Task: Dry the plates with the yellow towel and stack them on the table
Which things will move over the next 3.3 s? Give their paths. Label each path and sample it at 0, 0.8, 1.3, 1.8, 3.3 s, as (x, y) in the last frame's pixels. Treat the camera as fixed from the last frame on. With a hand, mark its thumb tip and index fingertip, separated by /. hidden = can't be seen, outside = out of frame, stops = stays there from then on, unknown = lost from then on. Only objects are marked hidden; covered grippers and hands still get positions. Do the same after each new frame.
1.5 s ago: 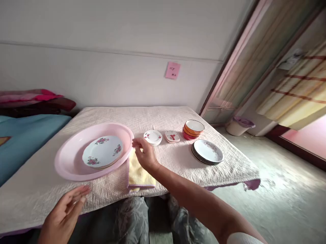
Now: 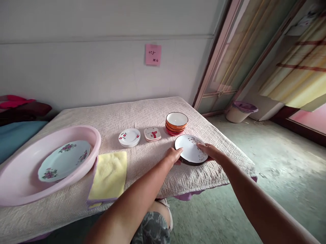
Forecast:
stack of dark-rimmed white plates: (192, 150) (179, 169) (157, 167) (89, 153) (78, 154)
left hand: (184, 149)/(181, 153) (166, 171)/(160, 168) (132, 176)/(129, 174) (48, 169)/(56, 168) (55, 157)/(56, 164)
right hand: (196, 143)/(197, 148) (181, 162)/(183, 167) (152, 159)/(157, 163) (83, 145)/(94, 147) (75, 147)/(88, 146)

